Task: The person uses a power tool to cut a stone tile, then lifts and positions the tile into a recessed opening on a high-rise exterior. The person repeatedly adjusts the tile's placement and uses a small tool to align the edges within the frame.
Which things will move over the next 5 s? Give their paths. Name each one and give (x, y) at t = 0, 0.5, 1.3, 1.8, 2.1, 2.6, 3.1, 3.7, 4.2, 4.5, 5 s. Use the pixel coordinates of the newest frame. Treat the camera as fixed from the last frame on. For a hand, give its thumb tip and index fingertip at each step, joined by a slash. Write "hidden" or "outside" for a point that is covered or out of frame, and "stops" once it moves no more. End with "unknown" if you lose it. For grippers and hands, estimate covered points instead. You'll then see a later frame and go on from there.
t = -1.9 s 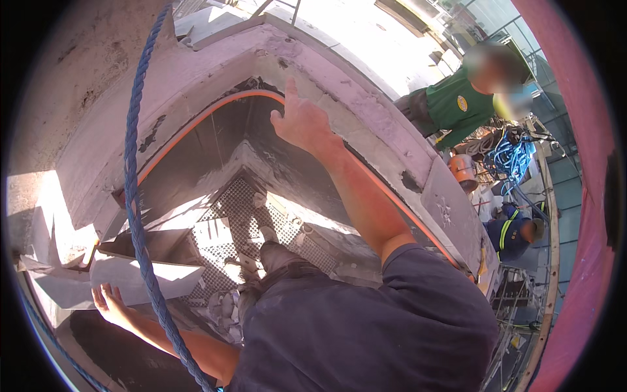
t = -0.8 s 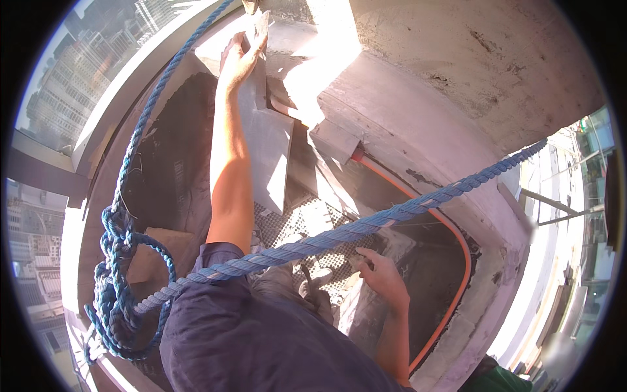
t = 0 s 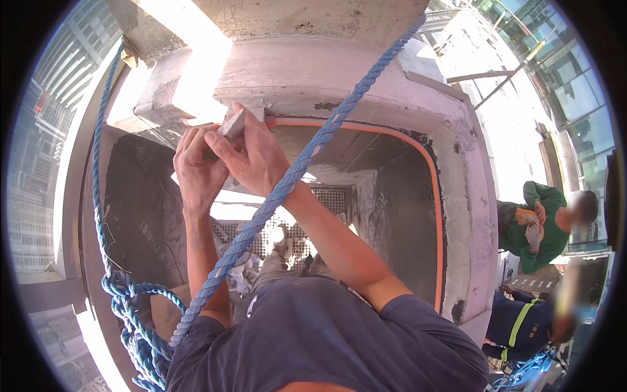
notched dark granite tile: (230, 181) (278, 201) (309, 215) (307, 229) (289, 235) (318, 243) (326, 245) (311, 217) (290, 164) (292, 129) (376, 134)
left hand: (236, 142)/(222, 126) (295, 146)/(284, 115) (262, 205)/(253, 198) (253, 250)/(264, 253) (270, 245)/(279, 247) (282, 224)/(290, 225) (279, 221)/(287, 220) (274, 160)/(281, 151) (284, 155)/(287, 147) (272, 201)/(275, 196) (291, 153)/(296, 145)
right hand: (214, 140)/(242, 102) (286, 133)/(286, 130) (378, 151)/(370, 151) (354, 172)/(355, 167) (315, 175)/(322, 159) (394, 210)/(388, 199) (479, 179)/(473, 179) (527, 154)/(519, 159) (525, 164)/(516, 166) (523, 162)/(513, 162) (527, 151)/(524, 153)

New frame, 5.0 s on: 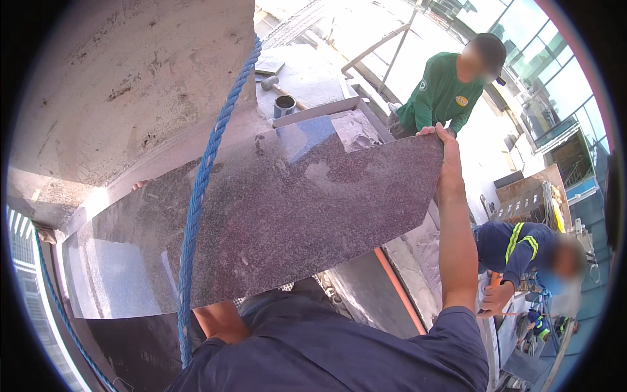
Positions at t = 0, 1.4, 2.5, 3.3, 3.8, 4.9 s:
notched dark granite tile: (245, 220) (242, 181) (185, 215) (219, 191) (223, 187) (237, 178)
left hand: (197, 262)/(199, 250) (180, 263)/(184, 252) (122, 297)/(126, 293) (99, 309)/(92, 308) (146, 272)/(154, 264) (132, 275)/(139, 270)
right hand: (434, 121)/(431, 127) (369, 93)/(368, 101) (374, 89)/(369, 96) (362, 96)/(365, 104) (360, 98)/(366, 104) (372, 101)/(388, 103)

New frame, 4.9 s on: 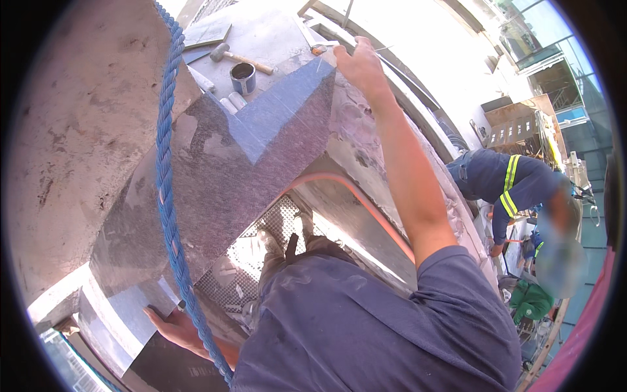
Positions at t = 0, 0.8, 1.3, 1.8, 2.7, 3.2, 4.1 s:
notched dark granite tile: (201, 191) (207, 191) (244, 168) (230, 169) (215, 163) (207, 180) (224, 170)
left hand: (147, 311)/(152, 300) (237, 292)/(254, 296) (317, 61)/(283, 45) (328, 79)/(295, 69) (329, 83)/(302, 71) (327, 67)/(303, 60) (263, 56)/(254, 64)
right hand: (334, 52)/(356, 48) (280, 151)/(270, 162) (276, 154)/(265, 162) (282, 161)/(282, 170) (286, 162)/(290, 198) (287, 174)/(290, 202) (286, 169)/(286, 208)

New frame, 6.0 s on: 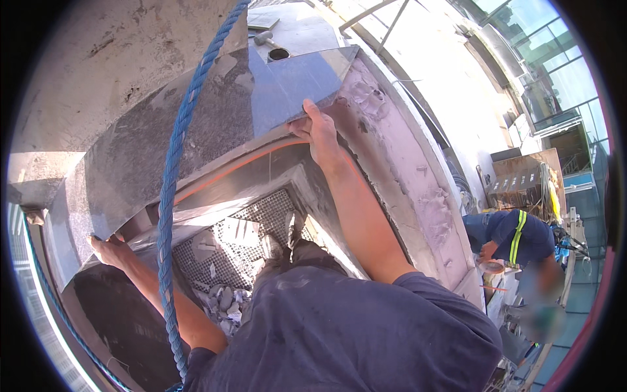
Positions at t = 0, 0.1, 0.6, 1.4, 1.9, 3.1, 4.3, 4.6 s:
notched dark granite tile: (181, 127) (187, 129) (187, 125) (219, 168) (240, 118) (203, 143) (200, 130) (217, 159)
left hand: (96, 233)/(96, 233) (98, 224)/(105, 223) (95, 223)/(104, 219) (100, 252)/(90, 258) (99, 257)/(105, 257) (105, 251)/(117, 258) (99, 252)/(100, 260) (120, 246)/(113, 245)
right hand: (306, 103)/(296, 116) (311, 103)/(305, 115) (279, 193)/(277, 182) (398, 52)/(397, 51) (367, 45)/(360, 59) (368, 53)/(370, 67) (346, 45)/(352, 61) (373, 31)/(369, 31)

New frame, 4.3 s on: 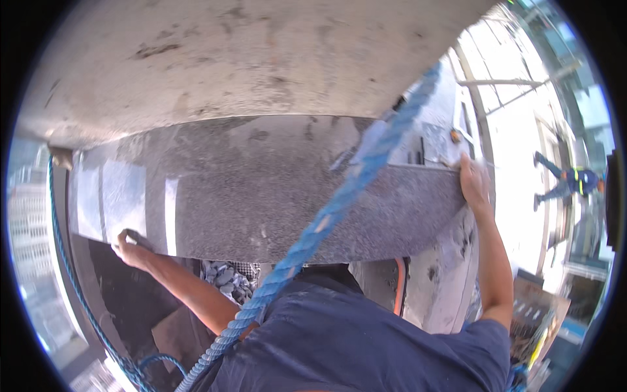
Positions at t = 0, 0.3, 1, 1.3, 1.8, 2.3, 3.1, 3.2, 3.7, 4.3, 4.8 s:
notched dark granite tile: (269, 186) (275, 182) (309, 199) (314, 201) (298, 197) (278, 190) (232, 183) (219, 187) (226, 191) (266, 159) (255, 173)
left hand: (121, 231)/(120, 233) (145, 236)/(138, 231) (161, 241)/(159, 235) (165, 240)/(162, 235) (200, 249)/(186, 240) (195, 237)/(205, 235) (203, 228)/(221, 237) (191, 241)/(217, 234) (140, 238)/(143, 224) (276, 250)/(292, 242) (324, 238)/(332, 243)
right hand: (463, 152)/(457, 167) (497, 157)/(492, 147) (470, 190)/(473, 173) (470, 189)/(473, 170) (475, 198)/(470, 167) (481, 192)/(471, 168) (481, 184)/(467, 159) (483, 180)/(467, 156) (483, 173)/(471, 145) (484, 181)/(473, 151) (480, 174)/(473, 149)

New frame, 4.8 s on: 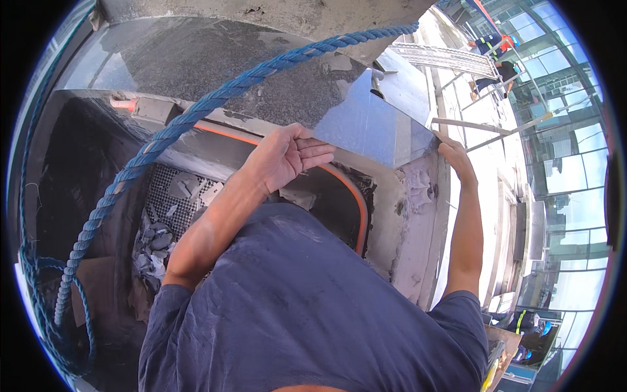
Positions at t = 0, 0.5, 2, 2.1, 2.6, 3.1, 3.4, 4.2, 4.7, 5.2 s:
notched dark granite tile: (255, 78) (246, 76) (300, 103) (301, 103) (273, 86) (259, 96) (276, 97) (341, 91) (311, 101) (313, 98)
left hand: (302, 130)/(308, 136) (152, 91)/(147, 100) (119, 120)/(117, 129) (125, 118)/(125, 127) (151, 99)/(136, 115) (147, 110)/(130, 128) (139, 116)/(132, 126) (270, 90)/(273, 76) (307, 84)/(315, 71) (316, 82)/(324, 73)
right hand: (441, 148)/(436, 132) (441, 141)/(429, 142) (455, 139)/(439, 137) (454, 141)/(436, 140) (449, 148)/(431, 147) (447, 145)/(430, 145) (448, 143)/(430, 144) (451, 136)/(431, 138) (461, 151)/(463, 145) (487, 134)/(503, 101)

